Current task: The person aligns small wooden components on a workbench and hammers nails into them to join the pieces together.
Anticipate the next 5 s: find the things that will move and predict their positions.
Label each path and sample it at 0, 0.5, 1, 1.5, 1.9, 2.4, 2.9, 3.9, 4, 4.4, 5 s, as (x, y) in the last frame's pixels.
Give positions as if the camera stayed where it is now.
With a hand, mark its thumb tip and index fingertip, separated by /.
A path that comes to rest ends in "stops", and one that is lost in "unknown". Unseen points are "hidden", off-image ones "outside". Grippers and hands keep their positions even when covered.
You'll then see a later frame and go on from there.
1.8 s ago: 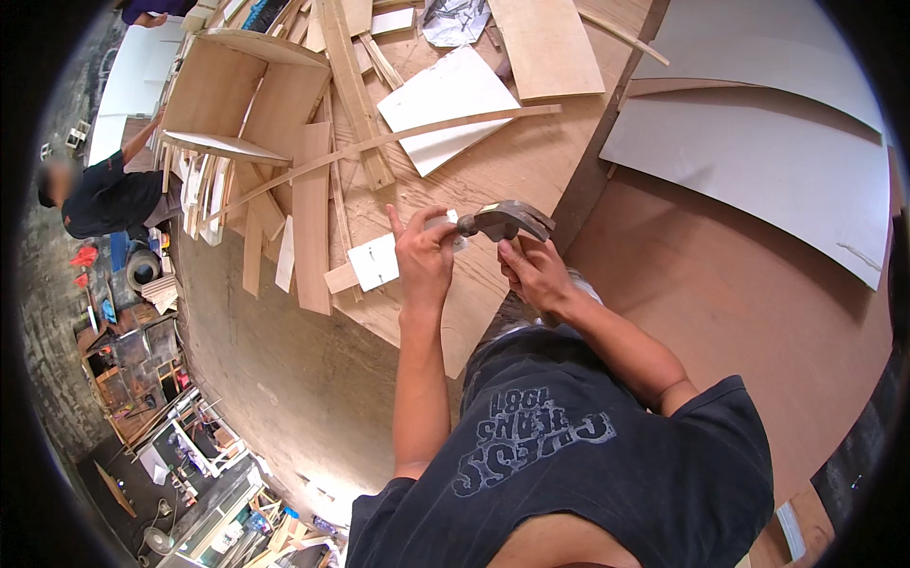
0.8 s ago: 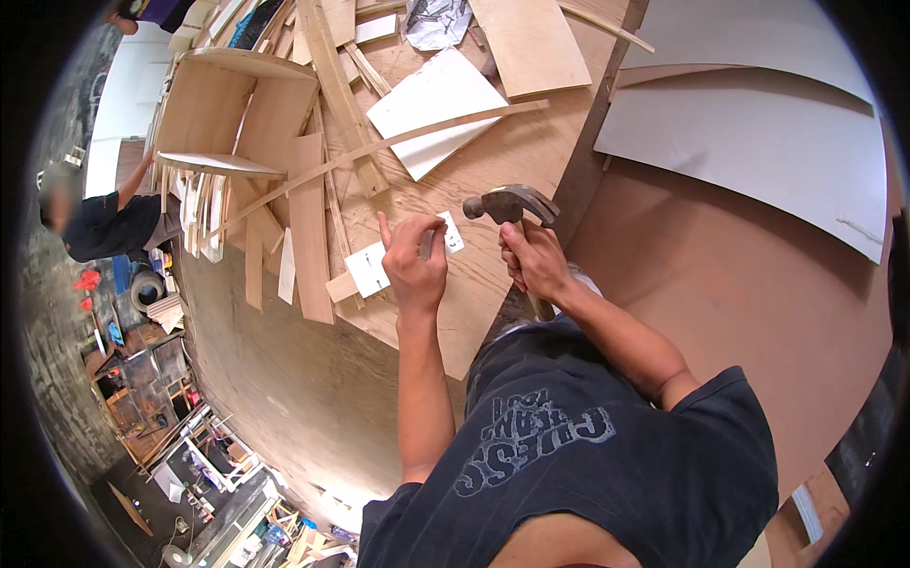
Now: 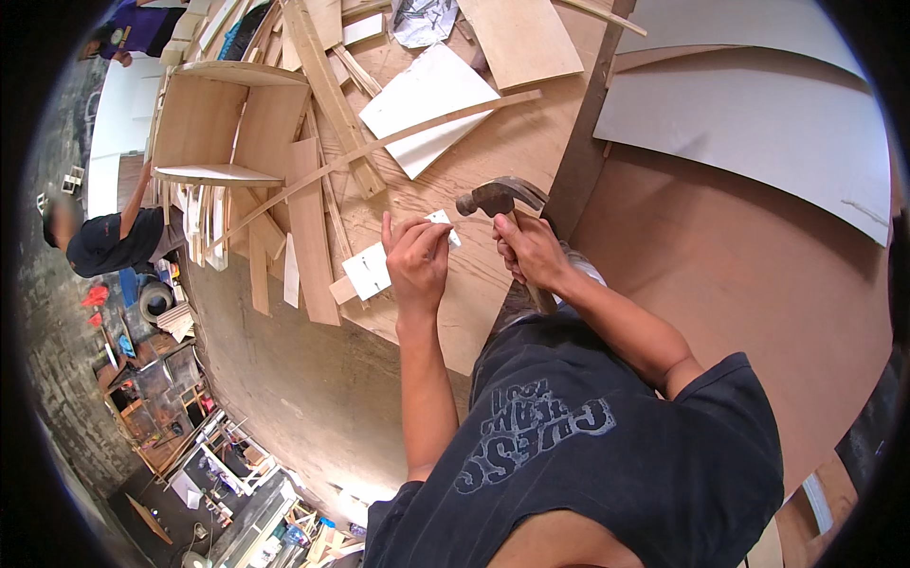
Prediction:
claw hammer with wooden handle: (512, 219) (509, 223) (504, 230) (502, 234) (495, 235) (497, 230) (501, 234) (486, 221) (499, 231) (493, 225) (477, 246)
wooden frame assembly with white-faced board: (382, 263) (382, 263) (384, 261) (384, 261) (383, 262) (399, 254) (404, 257) (395, 250) (396, 261) (389, 258) (386, 260)
left hand: (445, 232)/(448, 227) (444, 233)/(427, 193) (443, 233)/(430, 197) (444, 234)/(433, 203) (440, 234)/(427, 209) (441, 237)/(417, 203) (450, 256)/(427, 212) (438, 242)/(413, 207) (436, 253)/(410, 219) (430, 245)/(402, 227) (428, 244)/(404, 222)
right hand: (497, 217)/(498, 240) (493, 225)/(497, 249) (483, 245)/(496, 257) (486, 248)/(480, 230) (483, 246)/(473, 222) (487, 244)/(483, 237) (485, 252)/(495, 261) (477, 237)/(482, 249) (481, 243)/(485, 255) (480, 245)/(487, 259) (476, 260)/(474, 248)

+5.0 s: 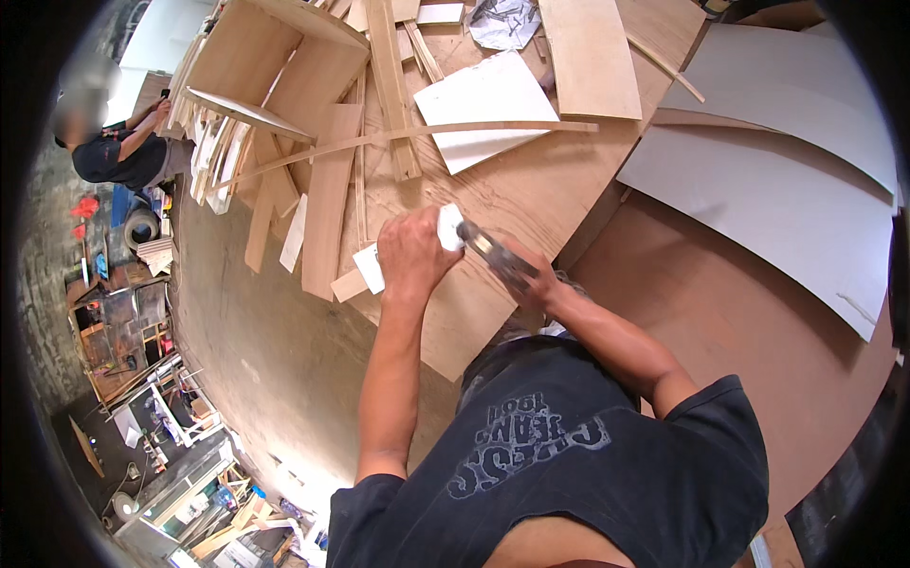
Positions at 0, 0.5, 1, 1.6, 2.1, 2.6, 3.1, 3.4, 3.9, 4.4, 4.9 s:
claw hammer with wooden handle: (500, 257) (494, 249) (497, 244) (503, 240) (513, 244) (496, 237) (506, 238) (514, 219) (523, 201) (523, 200) (453, 251)
wooden frame assembly with white-faced board: (408, 248) (401, 250) (402, 247) (403, 251) (406, 249) (402, 256) (410, 252) (408, 249) (424, 242) (431, 237) (386, 274)
left hand: (454, 242)/(436, 215) (445, 241)/(425, 219) (444, 238)/(424, 221) (448, 240)/(424, 227) (449, 241)/(426, 218) (444, 245)/(422, 228) (453, 241)/(418, 209) (390, 251)/(339, 237) (430, 252)/(397, 228) (483, 227)/(445, 197) (438, 269)/(451, 240)
right hand: (495, 271)/(497, 258) (481, 264)/(481, 249) (486, 264)/(481, 257) (481, 253)/(469, 233) (501, 262)/(502, 269) (486, 255)/(481, 249) (510, 255)/(516, 234) (522, 231)/(530, 219) (530, 216)/(539, 202) (532, 216)/(535, 195) (449, 270)/(434, 249)

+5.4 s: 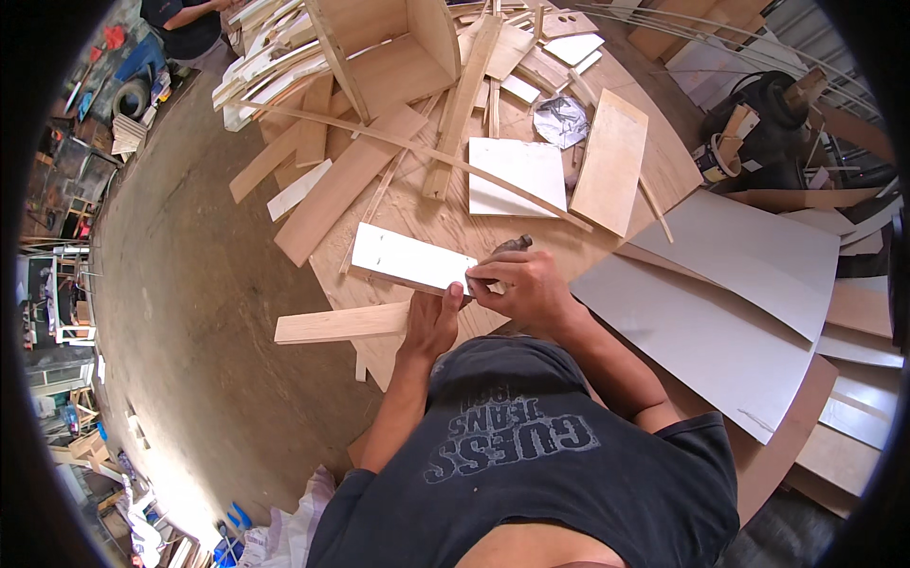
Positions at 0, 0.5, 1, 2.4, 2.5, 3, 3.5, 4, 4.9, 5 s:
claw hammer with wooden handle: (512, 251) (515, 263) (517, 260) (361, 377) (359, 379) (358, 395) (380, 409) (384, 406) (398, 403) (400, 402)
wooden frame assembly with white-faced board: (412, 264) (399, 271) (383, 270) (343, 319) (344, 313) (334, 312) (333, 311) (331, 309) (345, 319) (348, 320)
left hand: (456, 279)/(465, 273) (440, 278)/(449, 274) (415, 280)/(428, 281) (342, 335)/(357, 387) (348, 349)/(356, 382) (357, 387)/(377, 364) (368, 400)/(372, 370) (368, 401)/(372, 368) (377, 408)/(378, 372) (381, 406)/(381, 370)
right hand: (478, 286)/(476, 276) (510, 262)/(520, 253) (508, 273)/(518, 259) (366, 412)/(369, 366) (365, 413)/(370, 369) (363, 415)/(367, 370) (404, 399)/(383, 377) (404, 396)/(401, 377) (413, 394)/(411, 375) (412, 395)/(413, 377)

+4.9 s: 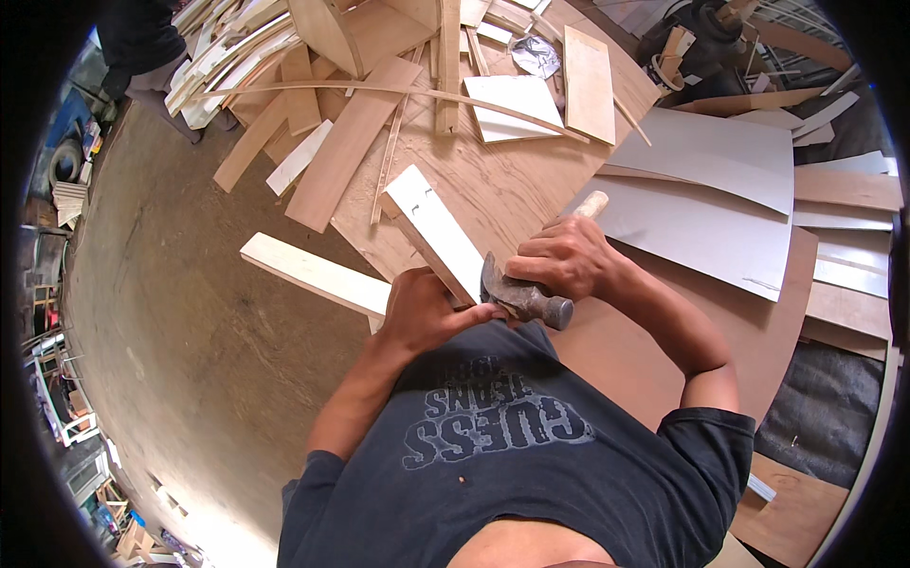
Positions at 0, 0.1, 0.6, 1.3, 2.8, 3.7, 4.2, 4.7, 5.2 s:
claw hammer with wooden handle: (530, 291) (531, 289) (556, 260) (579, 226) (587, 206) (592, 195) (574, 145) (564, 172) (566, 173)
wooden frame assembly with white-faced board: (432, 239) (434, 240) (464, 214) (479, 191) (504, 181) (517, 175) (465, 156) (475, 185) (484, 193)
left hand: (497, 314)/(477, 285) (498, 312)/(478, 283) (523, 282)/(493, 256) (561, 245)/(514, 249) (574, 227)/(527, 229) (573, 223)/(535, 219) (510, 167)/(502, 182) (520, 185)/(495, 163) (518, 183)/(504, 166)
right hand: (525, 289)/(523, 268) (524, 291)/(523, 270) (555, 263)/(543, 243) (583, 229)/(571, 205) (586, 218)/(568, 192) (589, 224)/(574, 191) (566, 164)/(572, 142) (547, 178)/(552, 172) (550, 179)/(548, 162)

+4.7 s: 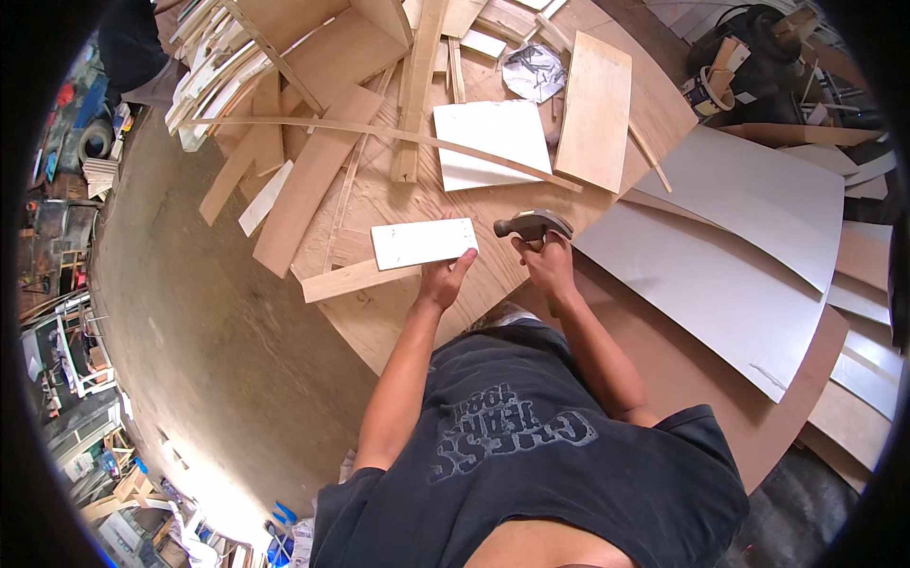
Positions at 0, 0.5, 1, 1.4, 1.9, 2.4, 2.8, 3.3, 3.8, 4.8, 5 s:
claw hammer with wooden handle: (537, 231) (527, 243) (514, 257) (508, 258) (518, 261) (518, 251) (499, 249) (494, 239) (491, 240) (484, 223) (484, 226)
left hand: (473, 251)/(451, 218) (472, 247)/(459, 224) (441, 269)/(421, 245) (437, 253)/(402, 198) (451, 272)/(434, 228) (448, 265)/(427, 237) (449, 263)/(426, 239) (446, 258)/(420, 238) stops
right hand: (513, 239)/(524, 230) (504, 251)/(507, 227) (490, 264)/(493, 248) (490, 255)/(488, 253) (492, 256)/(494, 239) (492, 249)/(495, 233) (487, 249)/(490, 235) (477, 239)/(476, 224) (474, 240)/(473, 226) (467, 227)/(467, 214) (468, 226)/(470, 212)

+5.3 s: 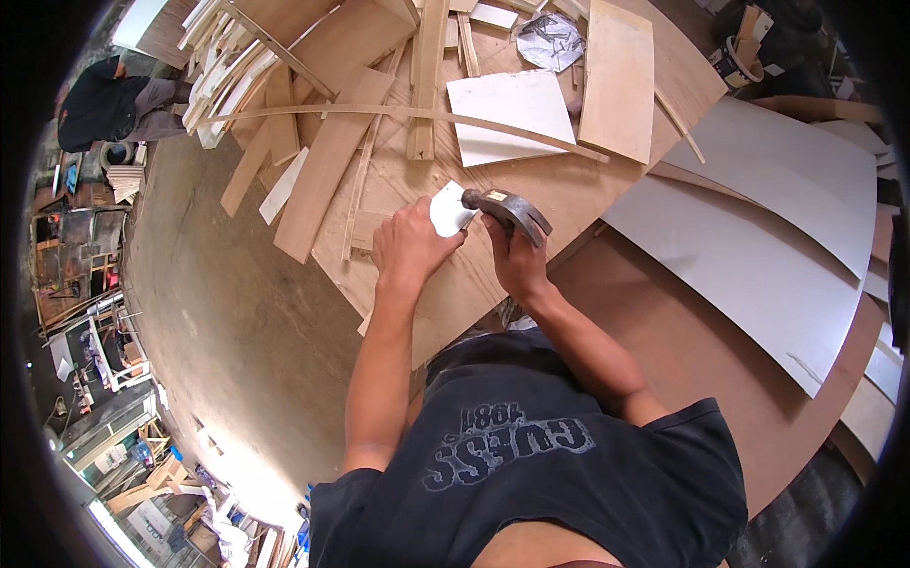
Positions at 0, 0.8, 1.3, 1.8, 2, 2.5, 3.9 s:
claw hammer with wooden handle: (512, 216) (502, 191) (501, 187) (506, 194) (512, 191) (518, 164) (510, 219)
wooden frame assembly with white-faced board: (427, 227) (430, 228) (430, 230) (430, 229) (430, 230) (430, 229) (330, 259)
left hand: (457, 235)/(431, 211) (459, 236)/(435, 212) (460, 239)/(435, 216) (463, 236)/(435, 212) (461, 236)/(434, 212) (458, 236)/(432, 210) (353, 279)/(320, 235)
right hand: (491, 215)/(489, 199) (480, 199)/(478, 191) (480, 196)/(477, 188) (486, 199)/(486, 192) (488, 202)/(487, 194) (496, 181)/(500, 180) (506, 218)/(506, 192)

